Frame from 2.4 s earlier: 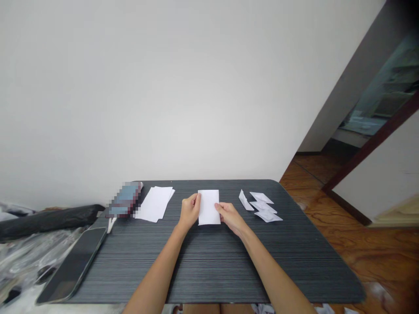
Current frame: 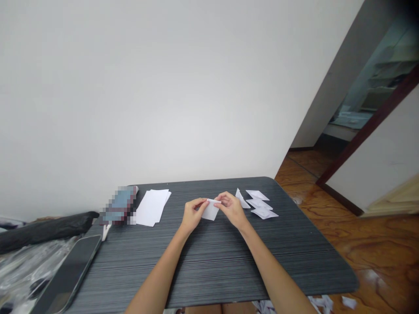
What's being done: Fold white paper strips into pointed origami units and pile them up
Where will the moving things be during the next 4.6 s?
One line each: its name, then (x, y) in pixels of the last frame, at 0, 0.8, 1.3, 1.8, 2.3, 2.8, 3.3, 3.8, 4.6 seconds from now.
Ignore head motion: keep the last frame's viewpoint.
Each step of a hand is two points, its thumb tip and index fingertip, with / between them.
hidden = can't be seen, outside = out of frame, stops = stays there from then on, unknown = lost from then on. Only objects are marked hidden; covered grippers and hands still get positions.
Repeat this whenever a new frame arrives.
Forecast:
white folding paper: (211, 209) (211, 212) (212, 215) (212, 215) (212, 215) (213, 216) (218, 211) (221, 204) (215, 210)
left hand: (208, 203)/(211, 202) (208, 203)/(210, 200) (208, 205)/(212, 202) (208, 204)/(211, 201) (203, 201)/(206, 193) (207, 203)/(206, 213) (218, 209)/(217, 215) (206, 200)/(209, 200) (207, 207)/(207, 212)
right hand: (215, 205)/(218, 200) (215, 205)/(214, 201) (215, 206)/(214, 203) (216, 206)/(215, 204) (216, 206)/(216, 205) (216, 203)/(216, 204) (221, 198)/(220, 199) (227, 195)/(224, 195) (219, 203)/(213, 203)

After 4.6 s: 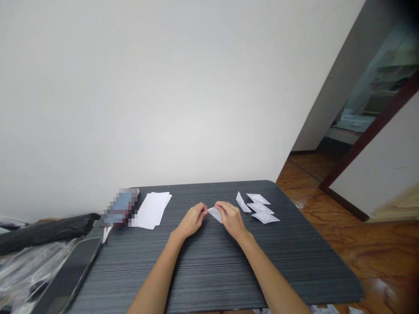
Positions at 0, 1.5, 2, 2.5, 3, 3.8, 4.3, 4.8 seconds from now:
left hand: (207, 210)/(207, 216) (207, 204)/(209, 201) (206, 207)/(207, 203) (210, 208)/(212, 210) (210, 211)/(212, 213) (208, 215)/(210, 217) (205, 213)/(207, 216) (205, 213)/(206, 216)
right hand: (219, 206)/(213, 206) (216, 207)/(210, 203) (215, 205)/(214, 206) (216, 206)/(214, 207) (215, 210)/(211, 208) (215, 214)/(215, 218) (215, 210)/(215, 213) (215, 210)/(215, 212)

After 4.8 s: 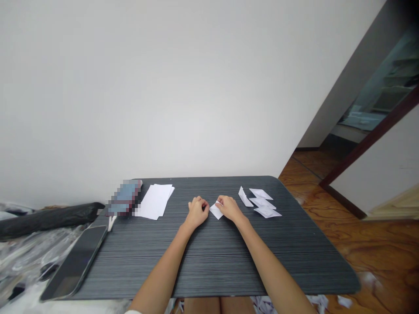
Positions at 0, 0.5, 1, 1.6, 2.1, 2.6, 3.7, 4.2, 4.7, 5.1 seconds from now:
white folding paper: (216, 211) (217, 210) (216, 211) (218, 210) (216, 203) (216, 213) (215, 205) (216, 204) stops
right hand: (218, 204)/(217, 205) (219, 202)/(219, 198) (219, 202)/(217, 201) (217, 201)/(219, 204) (217, 203)/(216, 206) (216, 216)/(217, 217) (217, 207)/(216, 210) (215, 203)/(214, 201) (215, 203)/(214, 200) (216, 206)/(214, 205)

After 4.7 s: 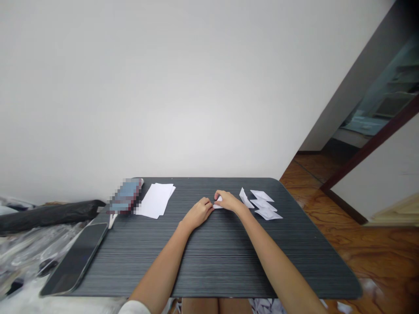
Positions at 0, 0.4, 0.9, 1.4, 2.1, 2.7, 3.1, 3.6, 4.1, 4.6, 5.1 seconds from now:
white folding paper: (218, 203) (220, 206) (223, 207) (223, 211) (218, 211) (217, 207) (214, 212) (216, 214) (222, 210) (216, 204) (215, 204)
left hand: (214, 208)/(214, 211) (213, 205)/(216, 205) (215, 201)/(218, 203) (217, 204)/(216, 208) (212, 200)/(213, 209) (214, 200)/(214, 200) (215, 202)/(212, 203) (220, 221)/(220, 210) (219, 213)/(222, 211) (215, 214)/(218, 210) (216, 211)/(218, 207)
right hand: (217, 204)/(215, 200) (217, 206)/(215, 205) (221, 204)/(218, 205) (220, 206)/(217, 209) (218, 204)/(214, 209) (216, 202)/(217, 202) (216, 203)/(216, 204) (219, 206)/(216, 206) (221, 216)/(217, 211) (219, 209)/(214, 208) (221, 207)/(214, 207)

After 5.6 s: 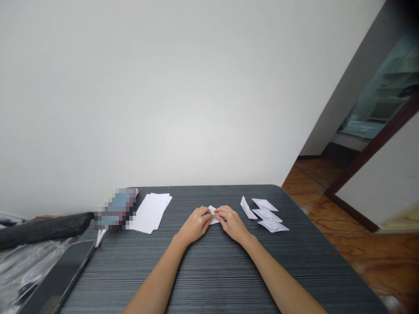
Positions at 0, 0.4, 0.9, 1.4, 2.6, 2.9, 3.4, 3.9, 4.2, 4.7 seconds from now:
left hand: (212, 218)/(215, 219) (207, 212)/(207, 214) (205, 214)/(205, 211) (203, 214)/(204, 212) (206, 216)/(209, 219) (204, 214)/(207, 216) (200, 213)/(205, 210) (208, 219)/(214, 220) (201, 215)/(204, 219) (202, 207)/(200, 201)
right hand: (218, 215)/(213, 218) (220, 211)/(222, 216) (216, 220)/(208, 221) (218, 221)/(209, 219) (222, 215)/(217, 218) (220, 212)/(218, 217) (222, 211)/(219, 207) (223, 210)/(219, 208) (227, 210)/(220, 208) (218, 209)/(217, 209)

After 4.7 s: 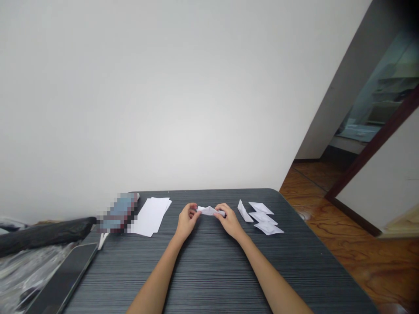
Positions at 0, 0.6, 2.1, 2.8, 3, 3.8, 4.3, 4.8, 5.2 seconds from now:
left hand: (200, 212)/(199, 206) (199, 213)/(200, 214) (199, 212)/(200, 213) (207, 225)/(202, 216) (209, 217)/(204, 219) (209, 215)/(211, 217) (205, 209)/(209, 206) (211, 214)/(211, 211) (207, 209)/(209, 213)
right hand: (216, 213)/(215, 213) (218, 214)/(218, 198) (221, 211)/(221, 214) (220, 222)/(219, 218) (220, 220)/(217, 219) (213, 213)/(210, 218) (217, 209)/(211, 205) (212, 216)/(210, 212) (213, 215)/(209, 215)

